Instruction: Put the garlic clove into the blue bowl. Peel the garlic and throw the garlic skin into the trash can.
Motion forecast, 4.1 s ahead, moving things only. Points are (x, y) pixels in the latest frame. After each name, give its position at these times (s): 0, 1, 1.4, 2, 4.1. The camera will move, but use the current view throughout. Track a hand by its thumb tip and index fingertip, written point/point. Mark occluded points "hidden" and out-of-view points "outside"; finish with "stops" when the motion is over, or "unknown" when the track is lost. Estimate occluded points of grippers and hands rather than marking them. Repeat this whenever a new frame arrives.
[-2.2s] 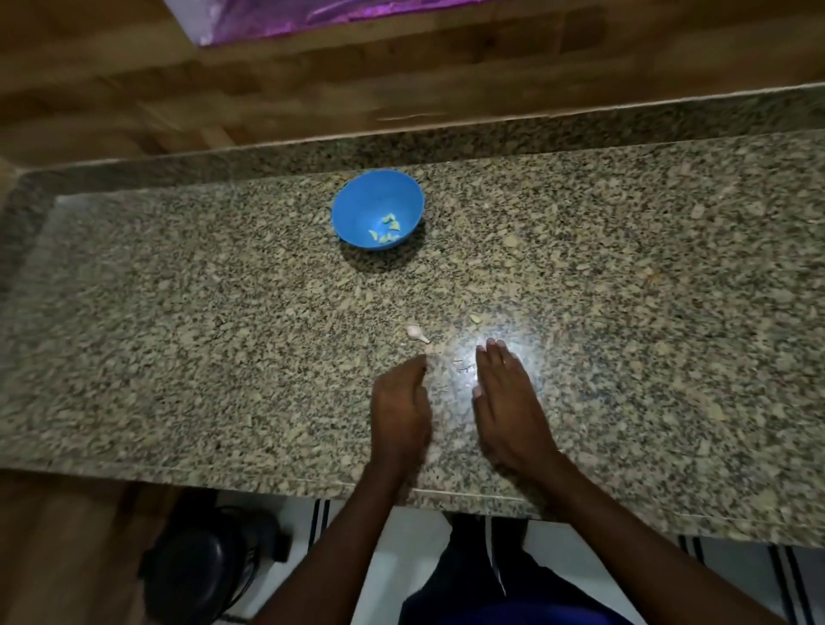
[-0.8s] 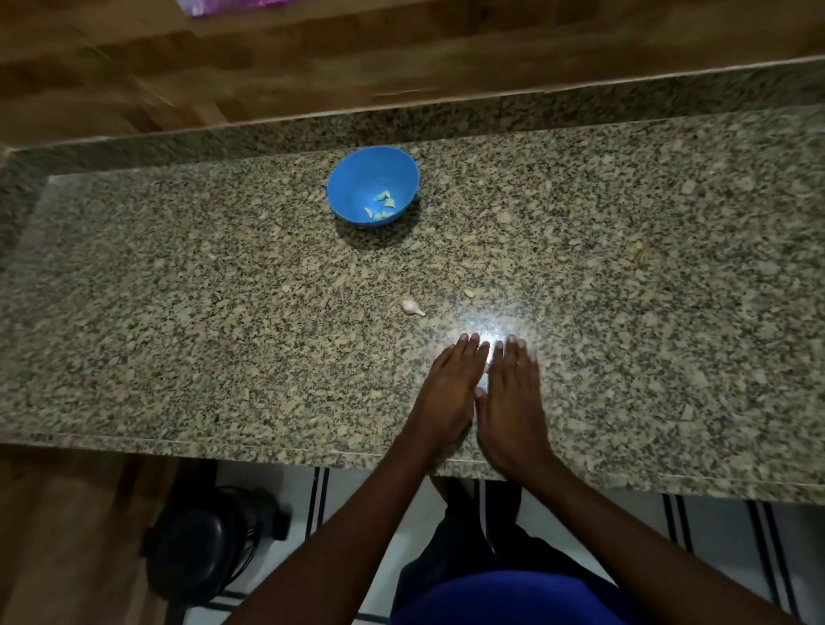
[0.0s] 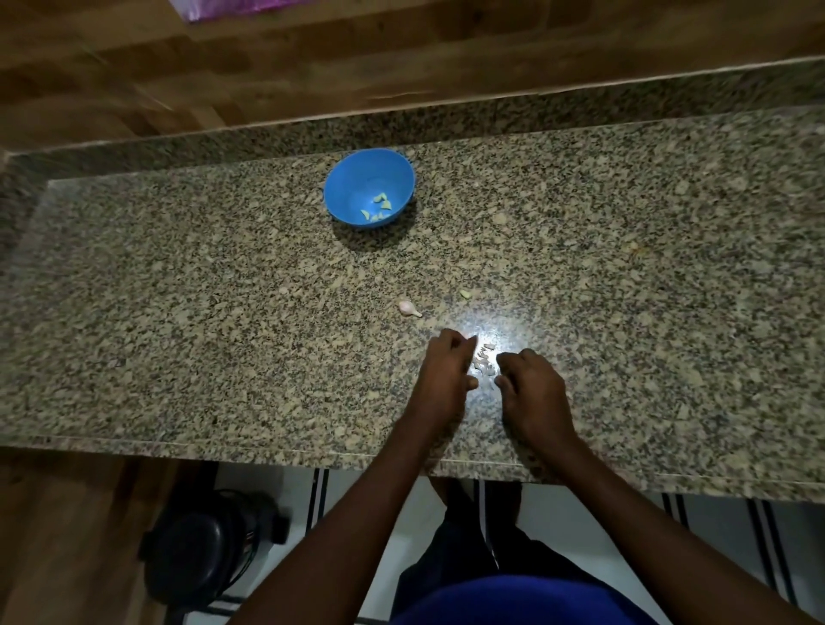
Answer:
bunch of garlic skins: (485, 357) (490, 367) (468, 364) (335, 407) (191, 564)
left hand: (468, 381)/(472, 348) (463, 376)/(477, 378) (465, 370)/(472, 372) (327, 409)/(324, 407) (187, 562)/(190, 566)
right hand: (503, 382)/(508, 380) (508, 382)/(510, 375) (515, 359)/(511, 366) (371, 393)/(371, 393) (194, 544)/(192, 549)

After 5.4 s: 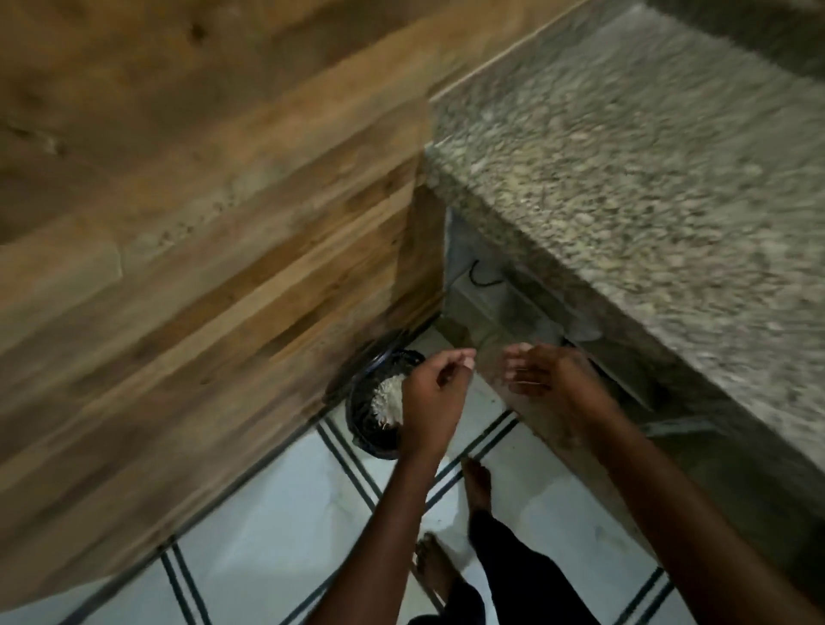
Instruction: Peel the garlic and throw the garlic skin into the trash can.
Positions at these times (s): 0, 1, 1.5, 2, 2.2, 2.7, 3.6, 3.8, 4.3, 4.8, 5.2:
left hand: (469, 360)/(476, 355) outside outside outside outside outside outside outside outside outside outside
right hand: (523, 351)/(504, 358) outside outside outside outside outside outside outside outside outside outside

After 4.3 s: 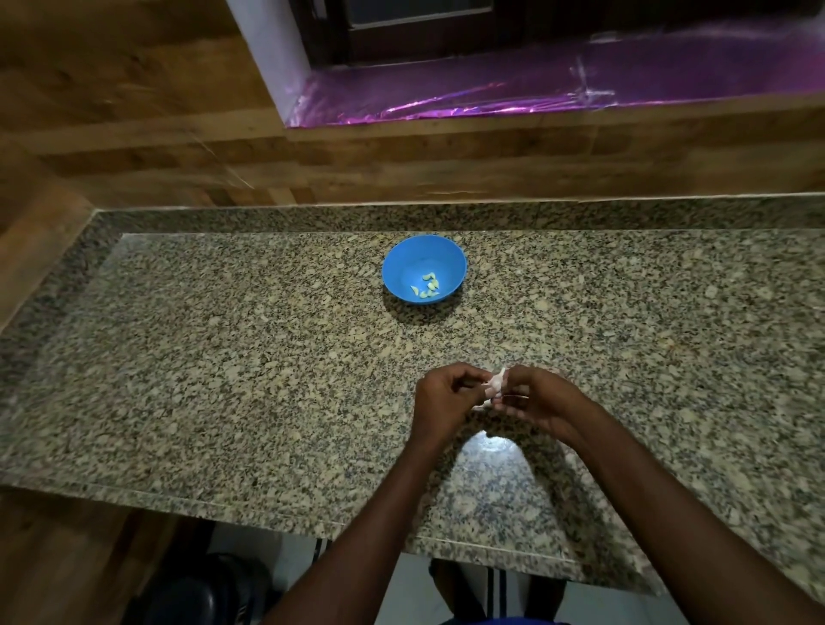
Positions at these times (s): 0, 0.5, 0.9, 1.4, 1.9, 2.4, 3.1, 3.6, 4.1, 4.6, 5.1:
partial garlic bulb: (495, 384) (486, 387) (475, 376) (454, 376) stops
slender garlic clove: hidden hidden (490, 387) (511, 397) (508, 400) (509, 401) (511, 402) (513, 398) (511, 388) (499, 391) (508, 391)
left hand: (494, 390)/(491, 378) (482, 395)/(481, 382) (471, 377)/(471, 370) (464, 409)/(471, 392) (483, 437)/(473, 393) (483, 438)/(475, 394) (486, 407)/(488, 401) (508, 401)/(505, 399) (504, 391)/(507, 389) (498, 396)/(495, 396) (500, 389)/(503, 386)
right hand: (503, 390)/(492, 385) (496, 395)/(484, 390) (488, 389)/(479, 387) (511, 399)/(515, 402) (508, 402)/(513, 409) (511, 409)/(509, 409) (513, 402)/(511, 408) (510, 396)/(521, 419) (518, 393)/(517, 403) (517, 394)/(515, 410) (514, 395)/(519, 397)

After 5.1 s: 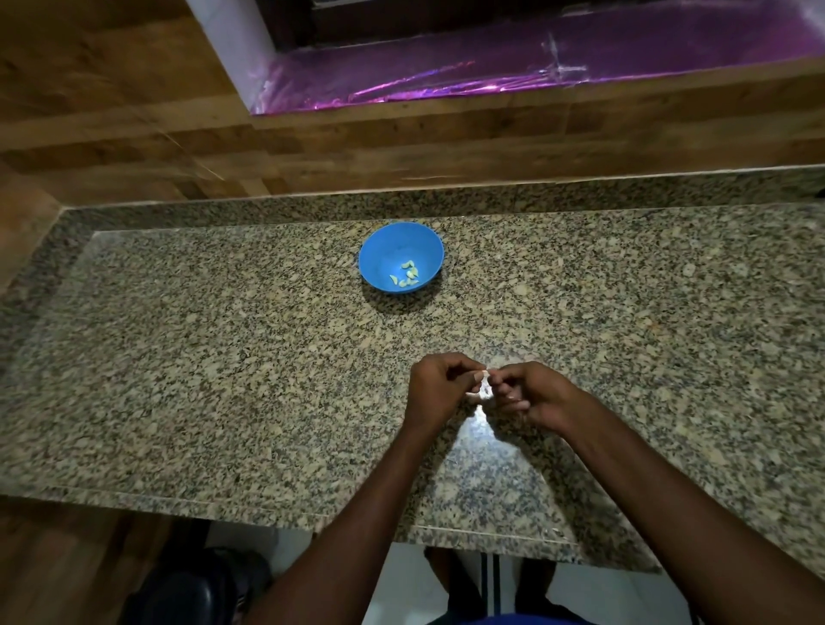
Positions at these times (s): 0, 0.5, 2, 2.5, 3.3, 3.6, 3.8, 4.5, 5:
slender garlic clove: (485, 378) (488, 376) (491, 392) (487, 389) (495, 394) stops
left hand: (477, 376)/(480, 373) (482, 376)/(484, 370) (489, 388)/(487, 387) (483, 386)/(486, 386) (488, 389)/(492, 383) (492, 392)/(495, 378) (497, 398)/(499, 386) (492, 396)/(492, 392) (486, 386)/(488, 392)
right hand: (492, 381)/(496, 383) (495, 381)/(487, 383) (491, 388)/(495, 408) (504, 391)/(498, 406) (499, 394)/(499, 401) (502, 392)/(501, 401) (504, 396)/(501, 403) (500, 398)/(503, 407) (506, 402)/(504, 408)

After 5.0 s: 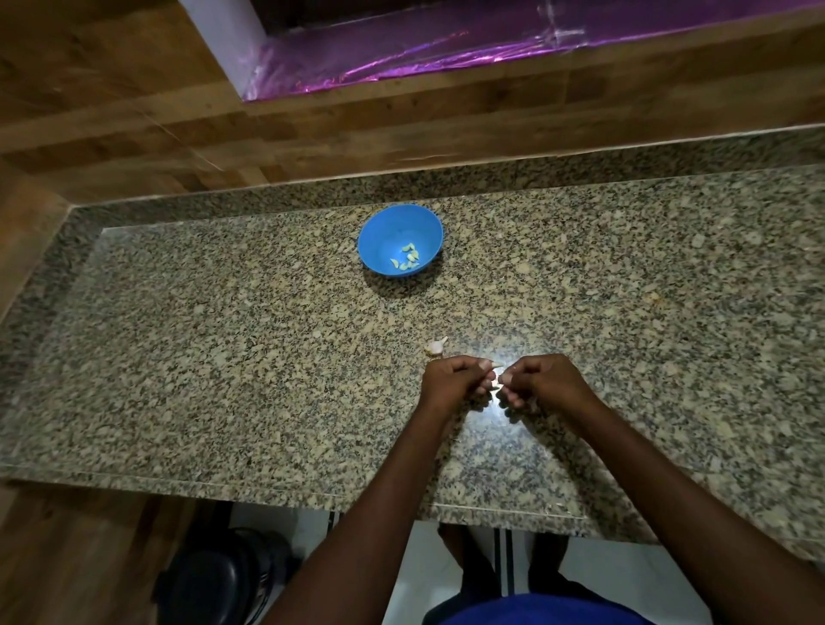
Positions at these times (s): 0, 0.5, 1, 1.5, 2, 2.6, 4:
left hand: (487, 365)/(490, 371) (493, 369)/(492, 374) (502, 372)/(501, 363) (498, 373)/(498, 371) (506, 376)/(505, 370) (501, 378)/(500, 369) (493, 369)/(491, 362)
right hand: (507, 381)/(506, 386) (503, 370)/(507, 381) (512, 378)/(510, 383) (510, 373)/(508, 394) (513, 375)/(528, 384) (508, 375)/(508, 392) (515, 380)/(511, 384)

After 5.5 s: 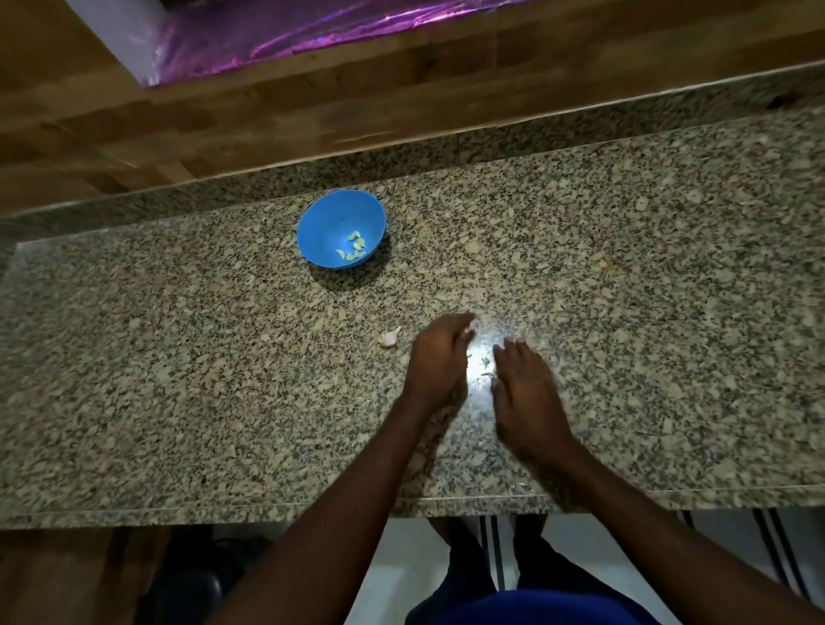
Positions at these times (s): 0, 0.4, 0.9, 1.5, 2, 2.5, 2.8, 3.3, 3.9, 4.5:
slender garlic clove: (468, 331) (458, 329) (447, 327) (447, 327) (447, 327) (447, 327) (447, 327) (447, 327) (447, 327) hidden
bunch of garlic skins: (487, 369) (487, 369) (487, 369) (477, 375) (485, 378) (432, 381) (405, 403) (315, 465) outside outside
left hand: (464, 328)/(468, 314) (508, 325)/(510, 292) (428, 387)/(426, 360) (475, 380)/(480, 371) (481, 377)/(480, 380) (447, 373)/(444, 375) (428, 385)/(425, 385) (386, 402)/(380, 403) (147, 580)/(146, 577) outside
right hand: (500, 377)/(500, 349) (543, 325)/(552, 299) (499, 374)/(492, 348) (499, 374)/(495, 378) (510, 372)/(504, 374) (490, 373)/(497, 373) (494, 391)/(479, 382) (425, 386)/(422, 385) (186, 542)/(180, 543) outside

